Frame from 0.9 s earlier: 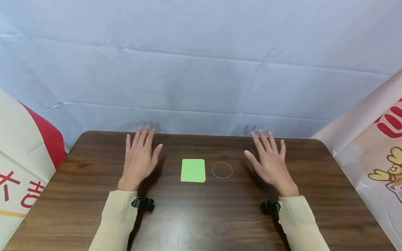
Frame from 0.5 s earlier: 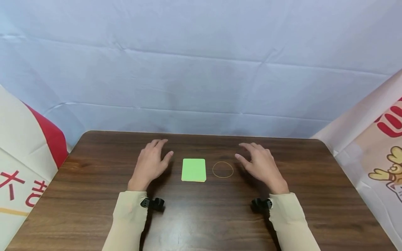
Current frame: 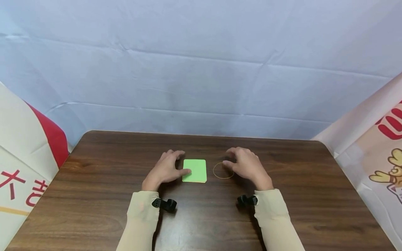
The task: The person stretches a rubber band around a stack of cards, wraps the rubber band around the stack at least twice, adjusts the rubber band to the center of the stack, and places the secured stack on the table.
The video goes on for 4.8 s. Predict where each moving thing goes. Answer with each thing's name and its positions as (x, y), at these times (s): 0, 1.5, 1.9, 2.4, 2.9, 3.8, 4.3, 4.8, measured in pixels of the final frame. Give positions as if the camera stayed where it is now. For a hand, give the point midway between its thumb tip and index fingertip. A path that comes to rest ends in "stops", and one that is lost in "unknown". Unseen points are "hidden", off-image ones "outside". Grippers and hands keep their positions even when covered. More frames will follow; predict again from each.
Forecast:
stack of green and yellow cards: (195, 171) (195, 169) (197, 163) (196, 164) (196, 163) (198, 155) (200, 156) (206, 161)
orange rubber band: (224, 170) (222, 171) (222, 170) (225, 171) (235, 148) (247, 140) (228, 155) (220, 162)
left hand: (192, 162) (194, 163) (196, 159) (197, 163) (197, 163) (198, 156) (199, 157) (203, 161)
right hand: (229, 157) (231, 166) (232, 162) (232, 166) (238, 146) (245, 133) (226, 153) (216, 162)

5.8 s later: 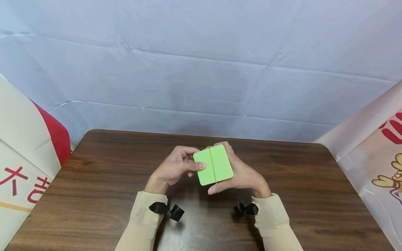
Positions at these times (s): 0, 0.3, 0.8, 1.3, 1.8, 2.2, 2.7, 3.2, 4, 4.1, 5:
stack of green and yellow cards: (213, 165) (201, 152) (189, 142) (186, 138) (183, 133) (188, 135) (193, 147) (202, 157) (208, 160) (209, 160) (209, 155)
orange rubber band: (214, 169) (206, 162) (203, 159) (199, 147) (194, 139) (196, 141) (202, 151) (208, 158) (211, 159) (211, 159) (211, 155)
left hand: (210, 164) (199, 152) (189, 144) (185, 140) (183, 134) (186, 136) (192, 149) (202, 160) (209, 162) (208, 162) (203, 157)
right hand: (212, 171) (211, 175) (215, 183) (212, 156) (212, 149) (214, 151) (218, 157) (214, 158) (215, 155) (216, 154) (219, 154)

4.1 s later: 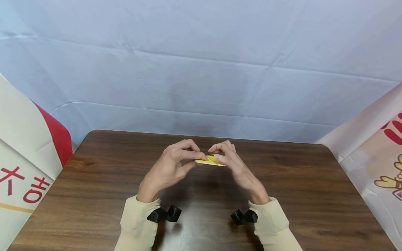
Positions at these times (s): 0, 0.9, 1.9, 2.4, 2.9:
right hand: (217, 155) (220, 155) (219, 160) (219, 162) (214, 168)

